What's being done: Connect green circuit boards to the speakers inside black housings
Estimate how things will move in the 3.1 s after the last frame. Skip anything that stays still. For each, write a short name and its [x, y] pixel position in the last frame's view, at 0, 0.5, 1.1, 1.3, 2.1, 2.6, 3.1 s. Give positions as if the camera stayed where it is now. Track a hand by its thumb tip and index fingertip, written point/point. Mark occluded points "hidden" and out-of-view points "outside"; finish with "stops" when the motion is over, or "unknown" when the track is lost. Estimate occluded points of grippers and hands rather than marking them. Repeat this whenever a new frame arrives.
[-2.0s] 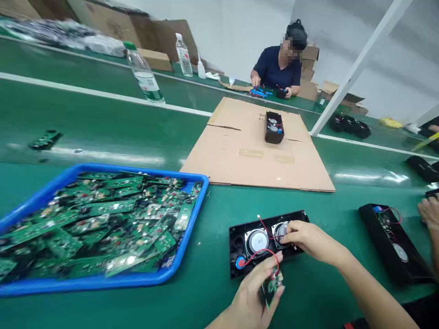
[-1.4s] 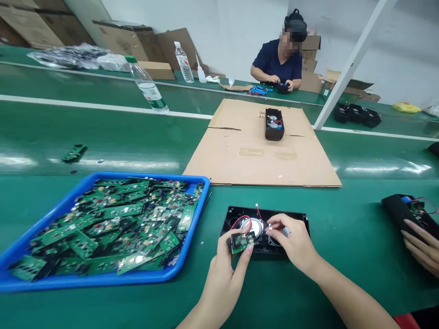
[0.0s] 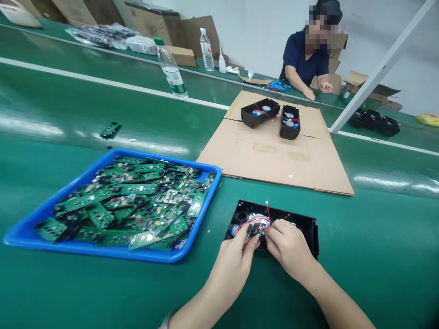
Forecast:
green circuit board: [255, 231] [255, 232] [250, 231] [243, 230] [260, 234] [263, 238] [259, 242]
right hand: [267, 233]/[264, 241] [266, 234]/[263, 240] [262, 229]/[260, 231] [266, 211]/[264, 205] [274, 236]/[269, 244] [275, 235]/[269, 245] [273, 235]/[269, 229]

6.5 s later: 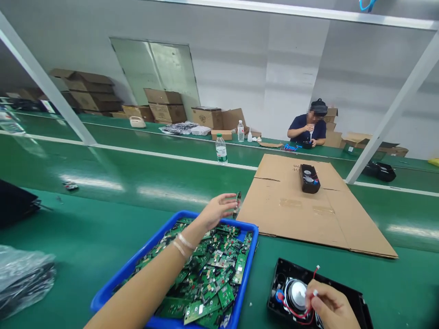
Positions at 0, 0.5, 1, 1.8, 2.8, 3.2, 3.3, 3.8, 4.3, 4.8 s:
green circuit board: [237, 204] [277, 318] outside outside outside [285, 324] [280, 326] [288, 324] outside [305, 293]
left hand: [238, 202]/[237, 198] [271, 318]/[271, 292] outside/[277, 302] outside/[281, 319] outside outside/[291, 313] outside/[287, 301] outside/[284, 305] outside [301, 305]/[295, 285]
right hand: [306, 298]/[300, 296] [287, 305]/[278, 309] [289, 325]/[278, 322] outside outside [300, 319]/outside [303, 311]/[292, 310] [302, 312]/[295, 321] [318, 315]/[312, 326] [320, 291]/[319, 297]

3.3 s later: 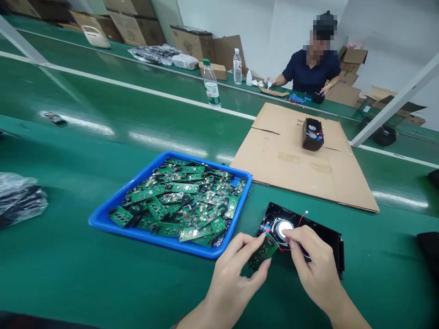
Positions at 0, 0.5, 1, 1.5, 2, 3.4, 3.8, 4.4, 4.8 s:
green circuit board: [263, 252] [268, 251] [269, 280] [283, 233] [284, 233] [289, 236] [282, 230] [283, 227] [289, 231]
left hand: [266, 258]/[272, 234] [258, 259]/[269, 237] [274, 274]/[270, 260] [284, 238]/[281, 224] [284, 237]/[283, 222] [287, 241]/[299, 229] [284, 236]/[287, 224] [288, 231]/[285, 221] [288, 235]/[288, 226]
right hand: [286, 243]/[276, 241] [285, 243]/[277, 249] [297, 246]/[291, 252] [304, 231]/[301, 235] [297, 237]/[292, 248] [294, 237]/[290, 236] [309, 217]/[305, 218] [304, 235]/[300, 233] [299, 234]/[292, 237]

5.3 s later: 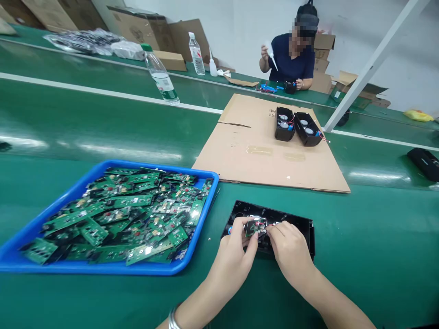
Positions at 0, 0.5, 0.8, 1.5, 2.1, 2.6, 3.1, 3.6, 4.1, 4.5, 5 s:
black speaker housing: [269, 231] [269, 231] [269, 231] [266, 230] [343, 234] [377, 237] [430, 243] stops
green circuit board: [255, 228] [256, 229] [256, 231] [250, 234] [337, 260] hidden hidden hidden hidden hidden hidden
black speaker housing: [284, 124] [284, 124] [284, 124] [284, 124] [284, 124] [286, 123] [269, 153] [263, 259] stops
green circuit board: hidden hidden hidden hidden hidden hidden hidden hidden hidden [140, 169] [176, 251]
left hand: [256, 232]/[257, 223] [256, 234]/[259, 224] [256, 236]/[262, 225] [253, 241]/[254, 228] [286, 216]/[283, 202] [283, 127]/[280, 129] [259, 156]/[259, 155] [221, 235]/[249, 231] [152, 181]/[159, 176] [162, 163]/[162, 160] [172, 240]/[172, 238]
right hand: [269, 231]/[264, 235] [268, 232]/[264, 238] [267, 231]/[265, 225] [278, 262]/[278, 211] [353, 258]/[370, 226] unknown

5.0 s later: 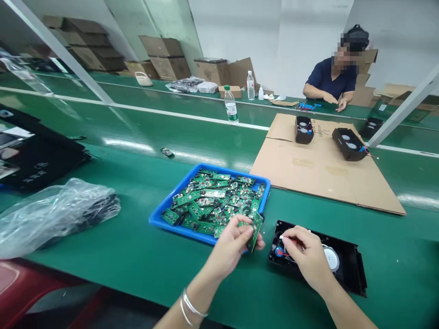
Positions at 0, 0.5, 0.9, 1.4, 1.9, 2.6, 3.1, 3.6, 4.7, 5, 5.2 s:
green circuit board: [254, 232] [269, 253] [261, 244] [258, 240] [261, 245] [268, 243] [264, 260] [291, 265] [297, 257] stops
left hand: [254, 223]/[249, 222] [273, 251]/[273, 233] [264, 249]/[261, 240] [263, 241]/[256, 233] [266, 248]/[265, 231] [268, 245]/[270, 233] [269, 262]/[263, 244] [303, 268]/[295, 256] [304, 260]/[309, 248] [305, 260]/[310, 249] [302, 258]/[306, 249]
right hand: [285, 236]/[282, 243] [282, 248]/[273, 254] [280, 249]/[275, 264] [275, 245]/[267, 250] [277, 244]/[269, 247] [278, 249]/[270, 244] [308, 253]/[300, 254] [323, 253]/[314, 256] [309, 253]/[305, 260] [308, 251]/[305, 261] [306, 251]/[304, 253]

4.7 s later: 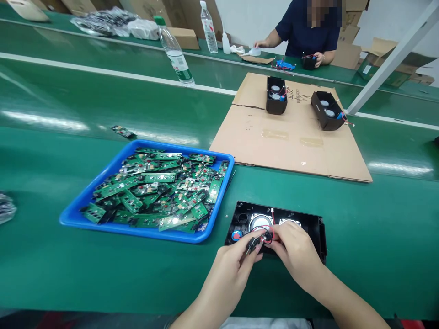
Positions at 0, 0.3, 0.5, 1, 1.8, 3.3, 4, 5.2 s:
black speaker housing: [276, 232] [276, 232] [276, 232] [276, 232] [276, 232] [276, 232] [274, 232] [434, 207]
green circuit board: [255, 243] [255, 244] [253, 242] [255, 239] [261, 238] [289, 239] [289, 237] hidden
green circuit board: [124, 133] [124, 133] [124, 133] [124, 133] [124, 133] [124, 133] [124, 133] [165, 111]
left hand: [263, 245]/[271, 231] [263, 246]/[271, 232] [261, 244]/[267, 233] [264, 239]/[261, 242] [267, 240]/[267, 242] [280, 242]/[284, 228] [277, 239]/[282, 231] [179, 108]/[168, 119]
right hand: [269, 237]/[267, 243] [268, 236]/[267, 244] [267, 234]/[267, 235] [289, 238]/[282, 241] [276, 240]/[274, 251] [298, 241]/[295, 238] [292, 257]/[292, 212] unknown

